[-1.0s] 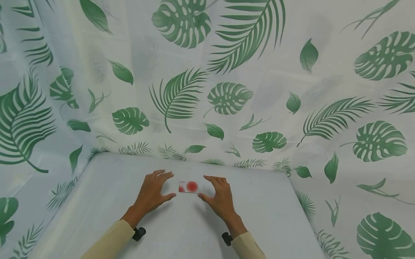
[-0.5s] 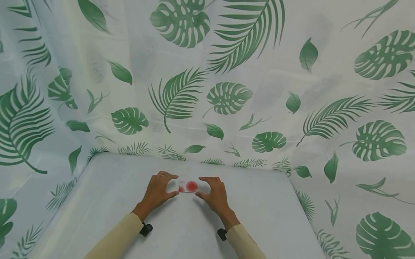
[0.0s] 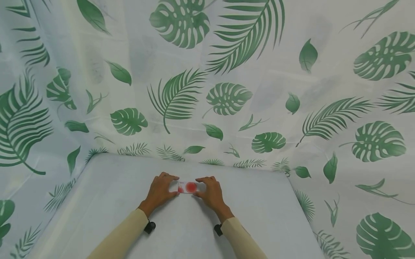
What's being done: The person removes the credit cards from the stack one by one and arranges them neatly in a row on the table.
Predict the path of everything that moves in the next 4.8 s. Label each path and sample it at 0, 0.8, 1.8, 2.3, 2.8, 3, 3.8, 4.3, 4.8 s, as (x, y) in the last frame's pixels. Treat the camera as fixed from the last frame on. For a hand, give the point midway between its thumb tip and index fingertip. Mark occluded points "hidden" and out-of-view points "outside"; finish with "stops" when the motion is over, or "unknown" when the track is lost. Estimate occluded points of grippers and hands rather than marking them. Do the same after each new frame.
white card with red circles: (187, 187) (187, 187) (185, 186) (178, 189) (171, 190) (169, 191) (159, 195) (153, 198) (147, 200)
left hand: (186, 185) (188, 186) (185, 184) (179, 186) (171, 189) (169, 189) (159, 193) (153, 195) (147, 198)
right hand: (202, 185) (201, 187) (199, 185) (193, 188) (185, 191) (183, 191) (173, 195) (167, 198) (162, 200)

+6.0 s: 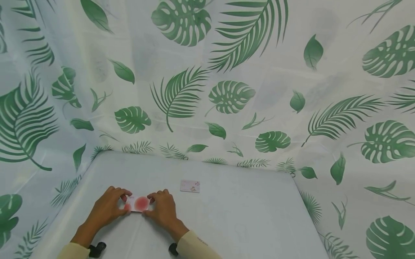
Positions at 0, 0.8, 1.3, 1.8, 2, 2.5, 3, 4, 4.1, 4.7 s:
white card with red circles: (137, 204) (133, 206) (134, 205) (133, 207) stops
left hand: (138, 202) (135, 204) (135, 206) (135, 204) (137, 202) (146, 197) (158, 192) (177, 187) (178, 187) (184, 186)
right hand: (153, 204) (149, 206) (149, 207) (150, 206) (152, 203) (161, 199) (173, 196) (190, 193) (192, 192) (198, 190)

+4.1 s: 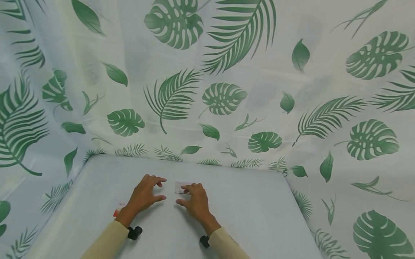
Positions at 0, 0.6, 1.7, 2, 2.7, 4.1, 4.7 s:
left hand: (173, 188) (179, 188) (183, 187) stops
right hand: (186, 193) (193, 191) (199, 187) stops

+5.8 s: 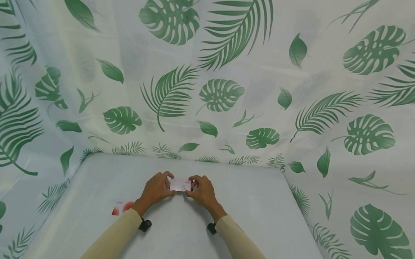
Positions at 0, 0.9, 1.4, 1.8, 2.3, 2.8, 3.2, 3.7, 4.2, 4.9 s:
pale pink floral card: (180, 185) (176, 187) (173, 190) (169, 194) (166, 197) (163, 199) (160, 201) (156, 205) (154, 206) (152, 208)
left hand: (182, 185) (177, 187) (173, 189) (170, 193) (167, 197) (164, 199) (160, 202) (156, 205) (154, 206) (152, 209)
right hand: (194, 185) (190, 187) (187, 190) (184, 193) (182, 196) (178, 199) (175, 200) (171, 203) (169, 206) (167, 208)

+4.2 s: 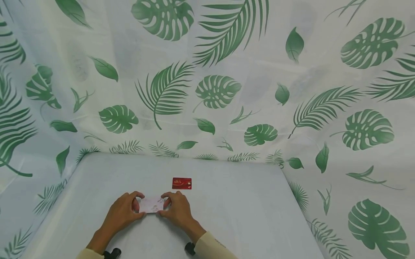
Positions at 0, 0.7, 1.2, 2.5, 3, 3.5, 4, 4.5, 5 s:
left hand: (152, 205) (150, 208) (150, 209) (150, 210) (150, 210) (151, 206) (152, 202) (156, 198) (160, 194)
right hand: (167, 204) (166, 207) (165, 208) (165, 209) (165, 209) (169, 205) (173, 202) (177, 200) (181, 199)

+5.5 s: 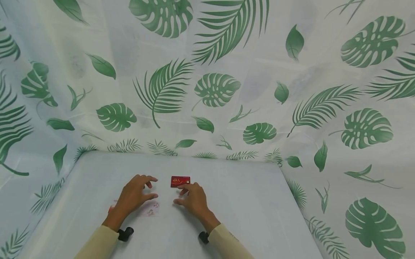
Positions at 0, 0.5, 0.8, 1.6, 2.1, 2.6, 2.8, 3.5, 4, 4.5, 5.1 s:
left hand: (164, 187) (170, 183) (173, 181) (178, 179) (180, 180) stops
right hand: (184, 194) (189, 189) (191, 186) (193, 181) stops

